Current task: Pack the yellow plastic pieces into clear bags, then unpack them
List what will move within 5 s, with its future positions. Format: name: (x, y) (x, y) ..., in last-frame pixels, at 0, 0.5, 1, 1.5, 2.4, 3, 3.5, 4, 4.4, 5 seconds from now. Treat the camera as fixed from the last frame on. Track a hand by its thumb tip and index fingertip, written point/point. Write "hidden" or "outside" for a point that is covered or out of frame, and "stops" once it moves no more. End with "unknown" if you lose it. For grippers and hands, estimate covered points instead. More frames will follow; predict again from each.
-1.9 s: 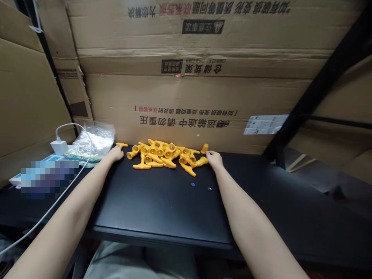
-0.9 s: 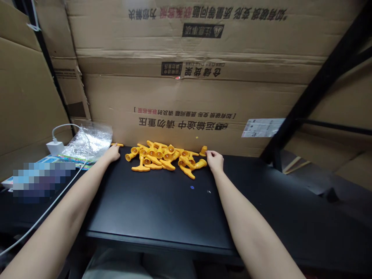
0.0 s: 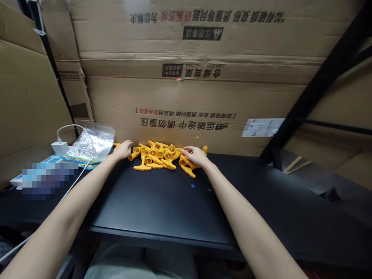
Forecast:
yellow T-handle corkscrew: (180, 150) (179, 144) (152, 134) (152, 141) (148, 145) (137, 140) (125, 141) (119, 143) stops
yellow corkscrew sleeve: (177, 154) (175, 154) (168, 138) (165, 145) (163, 146) (208, 138) (213, 152) (211, 151) (211, 151) hidden
left hand: (129, 147)/(134, 144) (141, 141)/(147, 135) (153, 140)/(155, 132) (154, 146)/(156, 140) (152, 150)/(153, 145) (138, 145)/(139, 145) (129, 146)/(129, 140) (121, 149)/(123, 145) (120, 151)/(125, 145) (124, 143)/(126, 139)
right hand: (183, 151)/(183, 150) (187, 144)/(189, 144) (175, 143)/(170, 136) (169, 147)/(165, 143) (171, 146)/(165, 145) (205, 139)/(209, 136) (210, 154)/(214, 151) (211, 156)/(210, 154) (212, 157)/(210, 154) (206, 152)/(205, 152)

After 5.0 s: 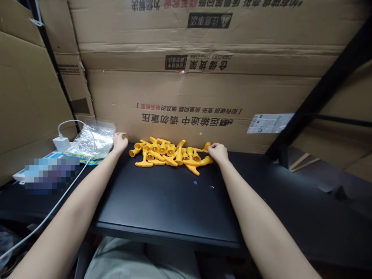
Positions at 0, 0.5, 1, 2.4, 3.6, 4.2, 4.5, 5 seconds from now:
yellow T-handle corkscrew: (192, 164) (192, 161) (190, 140) (169, 152) (146, 153) (147, 152) (138, 142) (125, 137)
yellow corkscrew sleeve: (206, 160) (205, 156) (196, 147) (181, 142) (164, 149) (166, 151) (216, 146) (222, 154)
left hand: (125, 139)/(127, 135) (128, 139)/(129, 133) (158, 156)/(164, 150) (172, 166)/(170, 150) (152, 155)/(152, 156) (150, 153)/(151, 148) (139, 145)/(140, 143) (133, 144)/(130, 133)
right hand: (209, 148)/(208, 149) (207, 148)/(208, 152) (189, 140)/(188, 142) (188, 134)/(189, 136) (172, 151)/(164, 146) (174, 151)/(173, 151) (213, 144)/(213, 144) (218, 157)/(223, 155)

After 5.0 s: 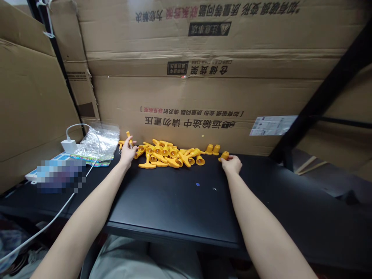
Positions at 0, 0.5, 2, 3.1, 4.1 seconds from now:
yellow T-handle corkscrew: (129, 139) (120, 140) (121, 139) (122, 145) (122, 145)
yellow corkscrew sleeve: (224, 157) (223, 151) stops
yellow T-handle corkscrew: hidden hidden (186, 152) (156, 151) (157, 152)
yellow corkscrew sleeve: hidden hidden (193, 153) (167, 152) (168, 153)
left hand: (136, 147)/(134, 136) (126, 143)/(125, 139) (130, 136)/(130, 130) (157, 155)/(160, 146) (159, 157)/(159, 148)
right hand: (220, 159)/(225, 157) (222, 156)/(222, 152) (194, 157)/(190, 147) (171, 156)/(167, 150) (176, 152)/(170, 150)

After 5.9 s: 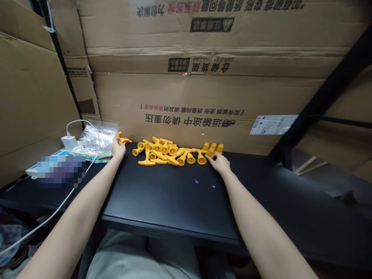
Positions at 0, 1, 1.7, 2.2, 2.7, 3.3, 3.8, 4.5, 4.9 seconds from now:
yellow T-handle corkscrew: (198, 150) (198, 150) (198, 151) (190, 139) (151, 145) (155, 150) (157, 149) (135, 139) (131, 141)
yellow corkscrew sleeve: (201, 159) (201, 159) (199, 158) (198, 149) (164, 150) (168, 150) (182, 147) (218, 153) (215, 153)
left hand: (121, 144)/(122, 137) (132, 147)/(130, 140) (129, 142)/(127, 136) (144, 140)/(145, 130) (151, 147)/(154, 141) (158, 153)/(160, 148) (158, 151)/(157, 149) (142, 139)/(140, 143) (138, 141)/(137, 137)
right hand: (209, 158)/(210, 160) (210, 158)/(210, 160) (196, 155)/(197, 156) (196, 145)/(196, 145) (168, 155)/(162, 148) (173, 151)/(170, 147) (183, 146)/(178, 143) (216, 155)/(219, 151) (213, 157)/(212, 156)

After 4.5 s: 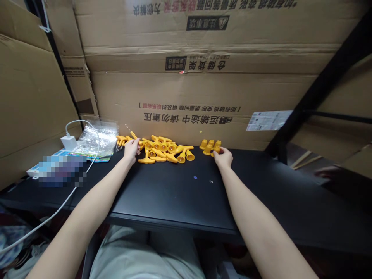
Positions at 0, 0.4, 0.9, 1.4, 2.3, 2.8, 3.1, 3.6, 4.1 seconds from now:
yellow T-handle corkscrew: (135, 137) (131, 140) (122, 139) (122, 136) (124, 139) stops
yellow T-handle corkscrew: (187, 148) (187, 148) (187, 148) (187, 148) (187, 148) (187, 148) (187, 148) (188, 131) (155, 141)
yellow corkscrew sleeve: (190, 156) (190, 156) (190, 156) (190, 156) (190, 156) (190, 154) (191, 154) (194, 143) (167, 147)
left hand: (141, 137)/(139, 142) (138, 139)/(136, 135) (131, 140)/(122, 131) (128, 144)/(127, 137) (131, 145)/(132, 141) (131, 146)/(134, 142) (130, 147)/(134, 144) (137, 136)/(139, 127) (154, 147)/(158, 137)
right hand: (214, 151)/(217, 148) (211, 154)/(211, 152) (207, 155)/(205, 155) (202, 154)/(201, 151) (201, 154)/(199, 153) (187, 152)/(190, 154) (190, 155)/(193, 155) (192, 144)/(194, 141) (170, 151)/(167, 146)

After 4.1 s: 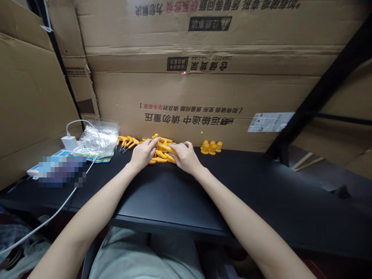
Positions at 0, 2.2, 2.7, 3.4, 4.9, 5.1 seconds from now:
yellow T-handle corkscrew: (156, 142) (127, 137) stops
yellow corkscrew sleeve: (167, 148) (221, 153) (220, 151) (217, 152) (218, 147) (218, 147)
left hand: (154, 148)/(159, 138) (128, 145)/(132, 138) (131, 143)/(131, 139) (129, 145)/(131, 140) (126, 142)/(128, 139) (127, 143)/(129, 139)
right hand: (170, 152)/(168, 147) (218, 152)/(221, 150) (220, 156)/(220, 154) (215, 156)/(214, 153) (210, 153)/(208, 152) (205, 154)/(204, 153)

